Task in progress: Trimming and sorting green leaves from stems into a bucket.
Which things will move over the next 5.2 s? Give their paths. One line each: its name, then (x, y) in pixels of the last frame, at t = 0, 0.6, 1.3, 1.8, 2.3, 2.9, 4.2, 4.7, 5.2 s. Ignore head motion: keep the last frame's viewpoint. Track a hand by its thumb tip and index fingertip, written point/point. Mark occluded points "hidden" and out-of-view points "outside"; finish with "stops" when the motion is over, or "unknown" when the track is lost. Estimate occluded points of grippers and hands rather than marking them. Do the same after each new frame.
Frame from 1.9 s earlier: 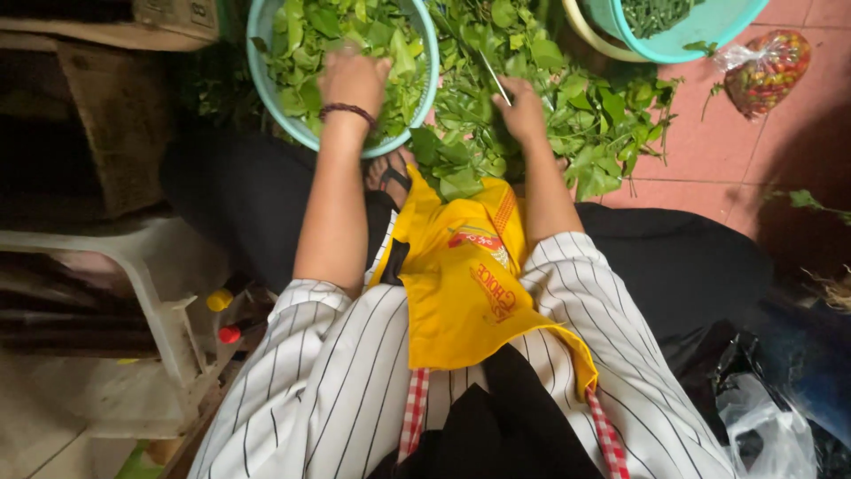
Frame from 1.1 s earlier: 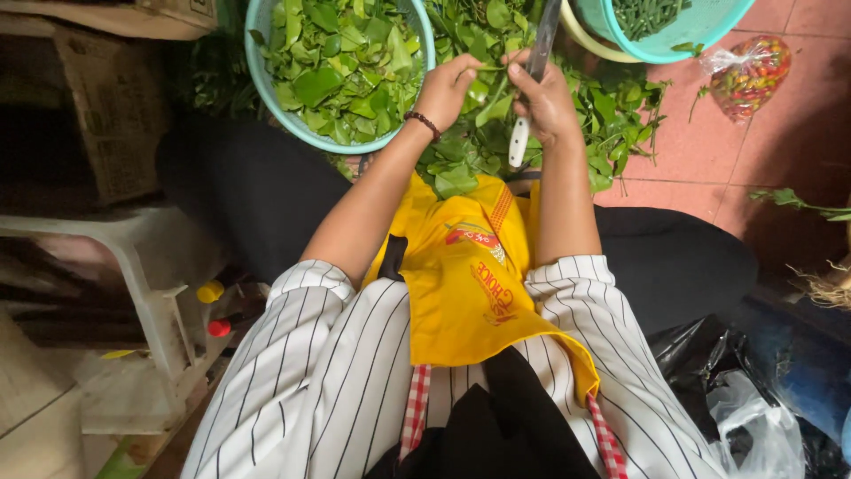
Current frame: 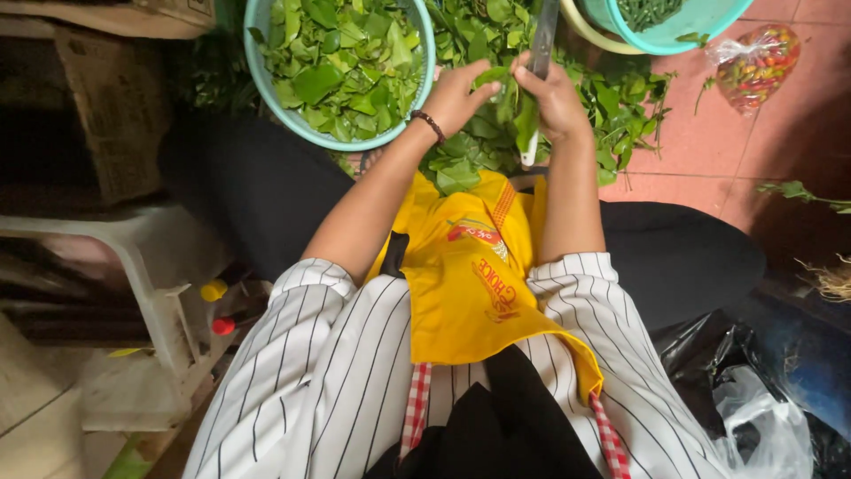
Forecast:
white-handled knife: (539, 72) (627, 65) (484, 31) (453, 40) (412, 50) (548, 55) (562, 69) (545, 79) (585, 81)
leafy green sprig: hidden hidden hidden hidden (383, 68) (494, 75) hidden hidden hidden
left hand: (499, 85)/(488, 64) (332, 38)/(298, 15) (303, 56)/(282, 24) (332, 40)/(308, 21) (376, 71)/(375, 66) (478, 99)/(463, 104) (491, 95)/(468, 54) (483, 71)/(484, 58) (489, 107)/(490, 117)
right hand: (516, 69)/(516, 68) (599, 78)/(609, 75) (455, 40)/outside (496, 8)/outside (381, 60)/(382, 37) (539, 30)/(531, 42) (527, 74)/(536, 52) (514, 95)/(518, 83) (559, 77)/(552, 76)

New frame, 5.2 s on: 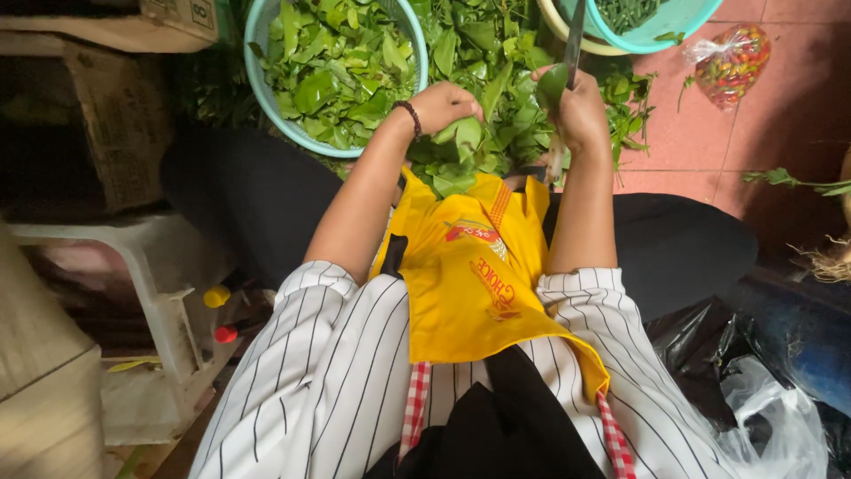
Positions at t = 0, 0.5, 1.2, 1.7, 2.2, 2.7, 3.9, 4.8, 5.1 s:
white-handled knife: (569, 80) (537, 88) (530, 95) (519, 96) (531, 65) (542, 36) (560, 63) (702, 64) (579, 65)
long leafy green stem: (505, 106) (485, 121) (489, 93) (481, 106) hidden hidden hidden hidden hidden
small handful of green leaves: hidden hidden hidden hidden hidden hidden (411, 38) (436, 60) (415, 47)
left hand: (477, 110)/(479, 119) (475, 103)/(481, 114) (506, 108)/(495, 71) (460, 119)/(460, 133) (427, 112)/(412, 108) (436, 83)/(431, 84) (416, 17)/(433, 26) (448, 37)/(458, 64) (403, 14)/(430, 39)
right hand: (544, 77)/(536, 77) (501, 105)/(509, 95) (499, 94)/(501, 85) (505, 108)/(506, 107) (470, 52)/(480, 10) (513, 32)/(525, 26) (527, 72)/(528, 43) (686, 42)/(667, 62) (547, 59)/(549, 62)

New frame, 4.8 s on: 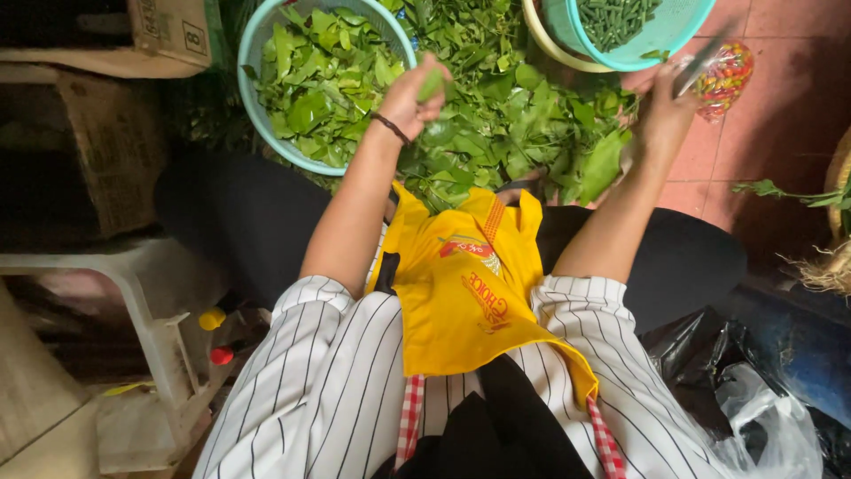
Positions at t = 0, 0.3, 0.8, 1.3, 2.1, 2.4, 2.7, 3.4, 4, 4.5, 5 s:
white-handled knife: (683, 85) (566, 89) (482, 116) (534, 77) (492, 112) (532, 96) (542, 101) (496, 37) (502, 90) (524, 93) (600, 108)
small handful of green leaves: (429, 85) (409, 74) (454, 130) hidden hidden hidden hidden hidden hidden hidden hidden
thin green stem: hidden hidden hidden hidden (464, 119) (496, 121) (515, 116) hidden hidden hidden hidden
broad-leaved green sprig: hidden hidden hidden hidden hidden hidden hidden hidden (428, 40) (510, 38) hidden
left hand: (440, 64)/(451, 88) (397, 43)/(423, 66) (461, 142)/(446, 149) (435, 91)/(431, 99) (463, 130)/(452, 114) (486, 138)/(477, 135) (504, 141)/(496, 135) (465, 193)/(451, 190) (458, 66)/(465, 53) (490, 110)/(490, 110) (373, 96)/(351, 78)
right hand: (667, 65)/(650, 84) (536, 84)/(538, 86) (462, 120)/(464, 127) (511, 63)/(504, 59) (466, 114)/(471, 111) (515, 92)/(510, 103) (533, 94)/(534, 97) (482, 30)/(479, 17) (470, 83)/(479, 72) (492, 84)/(493, 92) (575, 112)/(596, 104)

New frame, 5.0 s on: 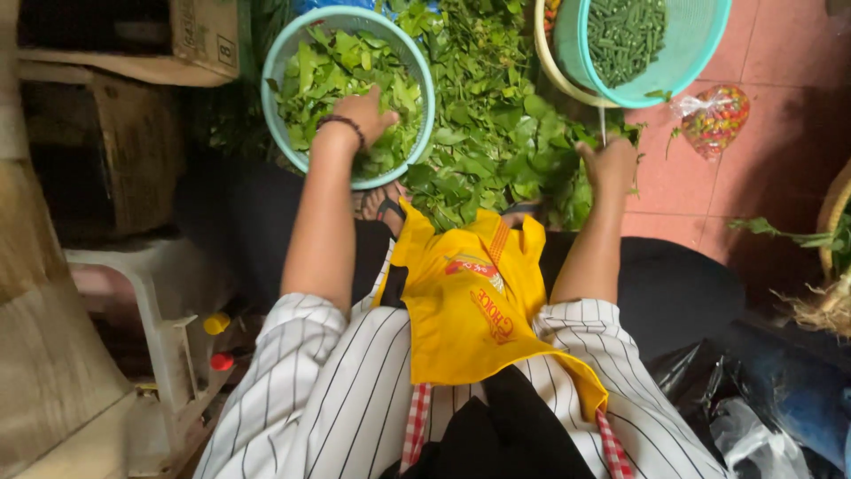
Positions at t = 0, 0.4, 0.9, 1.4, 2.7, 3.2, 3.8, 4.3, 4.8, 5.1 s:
white-handled knife: (604, 144) (454, 22) (435, 11) (482, 40) (445, 106) (461, 92) (520, 98) (441, 106) (519, 116) (488, 112)
leafy green sprig: hidden hidden hidden (447, 51) (408, 86) (418, 78) hidden hidden hidden hidden
left hand: (392, 116)/(372, 99) (334, 90)/(325, 64) (341, 78)/(326, 59) (385, 55)/(388, 18) (393, 59)/(394, 55) (406, 73)/(403, 77) (389, 84)/(393, 93) (416, 109)/(416, 109) (426, 104)/(422, 107) (354, 74)/(352, 82)
right hand: (579, 145)/(600, 140) (432, 21)/(440, 8) (421, 12)/(434, 8) (470, 18)/(460, 14) (421, 105)/(421, 87) (434, 98)/(431, 81) (487, 106)/(493, 96) (421, 104)/(427, 101) (530, 74)/(523, 84) (530, 113)/(535, 109)

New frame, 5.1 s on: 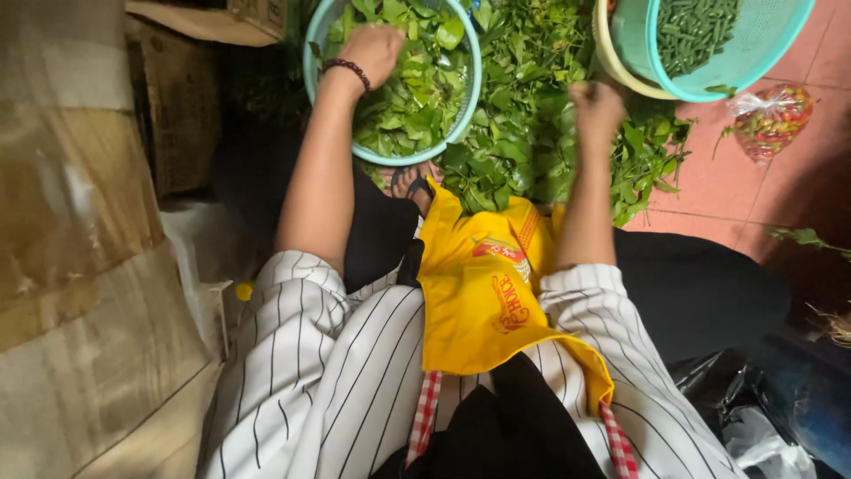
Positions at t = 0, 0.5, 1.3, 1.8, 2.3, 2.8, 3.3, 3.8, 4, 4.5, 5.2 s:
white-handled knife: (531, 87) (479, 75) (501, 86) (619, 149) (583, 61) (590, 94) (586, 89) (455, 88) (481, 74) (485, 53) (522, 64)
dark green leaf sprig: hidden (440, 81) (477, 97) hidden hidden hidden hidden hidden hidden hidden hidden
bunch of leafy green stems: hidden hidden hidden hidden hidden (558, 86) (545, 72) (418, 39) (420, 41) (444, 55) (360, 12)
left hand: (399, 33)/(396, 41) (395, 25)/(398, 40) (458, 65)/(469, 75) (423, 61)/(430, 54) (437, 63)/(432, 42) (455, 62)/(454, 47) (490, 68)/(501, 63) outside outside (453, 47)/(449, 41) (373, 32)/(363, 26)
right hand: (575, 93)/(581, 89) (453, 84)/(455, 74) (475, 81)/(470, 73) (587, 144)/(599, 147) (569, 61)/(579, 66) (583, 69)/(586, 82) (568, 68)/(566, 70) (427, 84)/(436, 61) (449, 63)/(450, 47) (454, 43)/(462, 54) (508, 66)/(516, 47)

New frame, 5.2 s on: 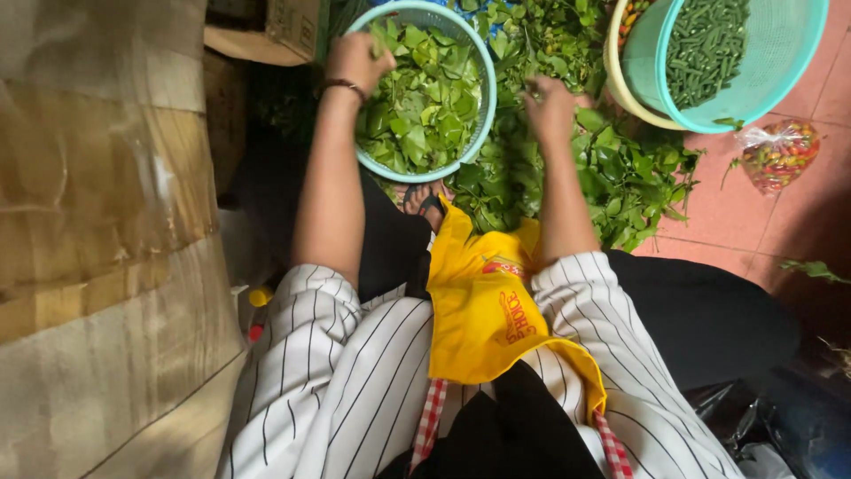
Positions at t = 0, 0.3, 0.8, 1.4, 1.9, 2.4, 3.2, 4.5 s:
white-handled knife: (536, 93) (481, 81) (500, 78) (523, 81) (643, 95) (604, 127) (481, 43) (505, 77)
left hand: (395, 59)/(385, 53) (394, 95)/(375, 78) (387, 61)/(390, 68) (483, 91)/(481, 94) (458, 77)/(459, 88) (422, 61)/(422, 56) (452, 51)/(444, 52) (477, 86)/(472, 81)
right hand: (522, 95)/(530, 77) (474, 87)/(475, 79) (477, 76)/(471, 70) (492, 75)/(491, 71) (639, 73)/(629, 76) (584, 126)/(587, 131) (466, 37)/(479, 48) (487, 77)/(494, 81)

